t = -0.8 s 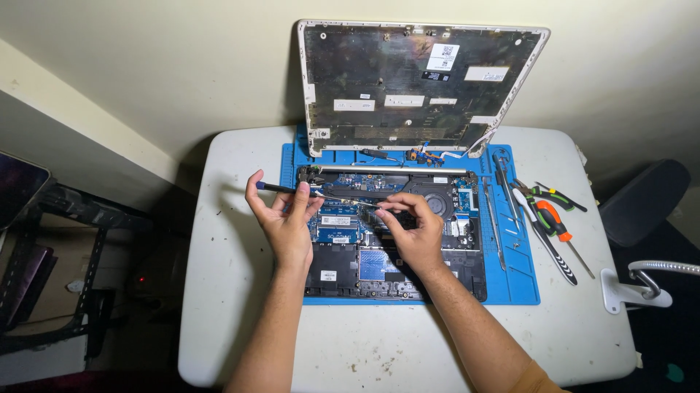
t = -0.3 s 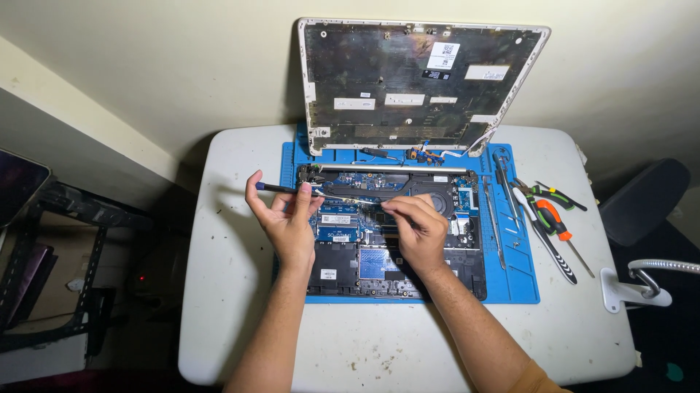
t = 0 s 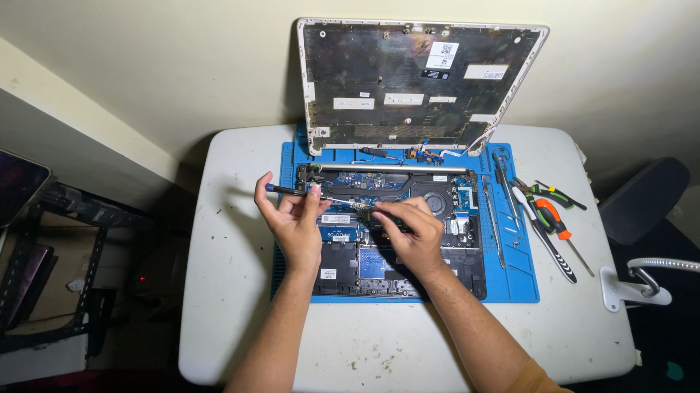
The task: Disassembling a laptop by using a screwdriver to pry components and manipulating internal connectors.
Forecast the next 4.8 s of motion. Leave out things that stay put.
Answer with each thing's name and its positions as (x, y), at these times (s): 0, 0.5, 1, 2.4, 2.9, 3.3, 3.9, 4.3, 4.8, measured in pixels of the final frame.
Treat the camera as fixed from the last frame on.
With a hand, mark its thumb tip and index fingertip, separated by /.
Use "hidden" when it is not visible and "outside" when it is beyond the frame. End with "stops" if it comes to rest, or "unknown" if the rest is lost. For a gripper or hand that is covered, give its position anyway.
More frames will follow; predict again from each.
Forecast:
precision screwdriver with blue cap: (317, 196) (322, 195) (322, 195) (298, 180) (331, 167) (331, 167) (358, 158) (364, 158) (363, 155)
left hand: (313, 189)/(267, 175) (322, 194)/(273, 170) (326, 198)/(280, 169) (295, 176)/(256, 153) (331, 168)/(317, 140) (332, 169)/(318, 141) (355, 157)/(365, 126) (388, 160)/(382, 122) (379, 155)/(377, 121)
right hand: (375, 212)/(375, 206) (378, 211)/(396, 205) (379, 208)/(395, 202) (377, 207)/(381, 195) (375, 211)/(372, 196) stops

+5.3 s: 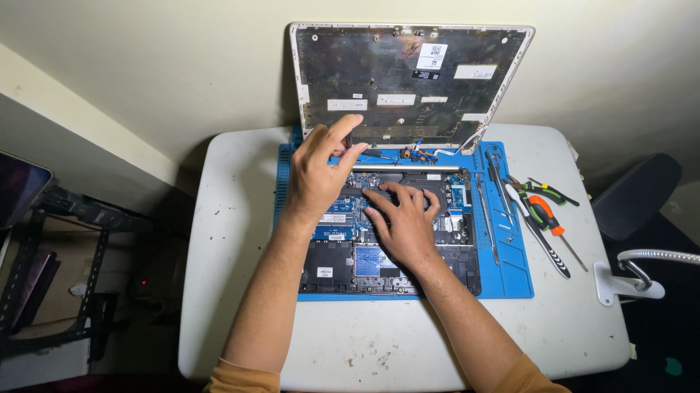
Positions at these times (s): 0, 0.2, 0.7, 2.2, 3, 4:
precision screwdriver with blue cap: (349, 148) (353, 149) (355, 152) (351, 152) (317, 164) (351, 160)
left hand: (362, 144)/(357, 112) (368, 147)/(368, 114) (375, 154)/(373, 113) (364, 156)/(358, 116) (321, 158)/(289, 132) (371, 162)/(364, 123)

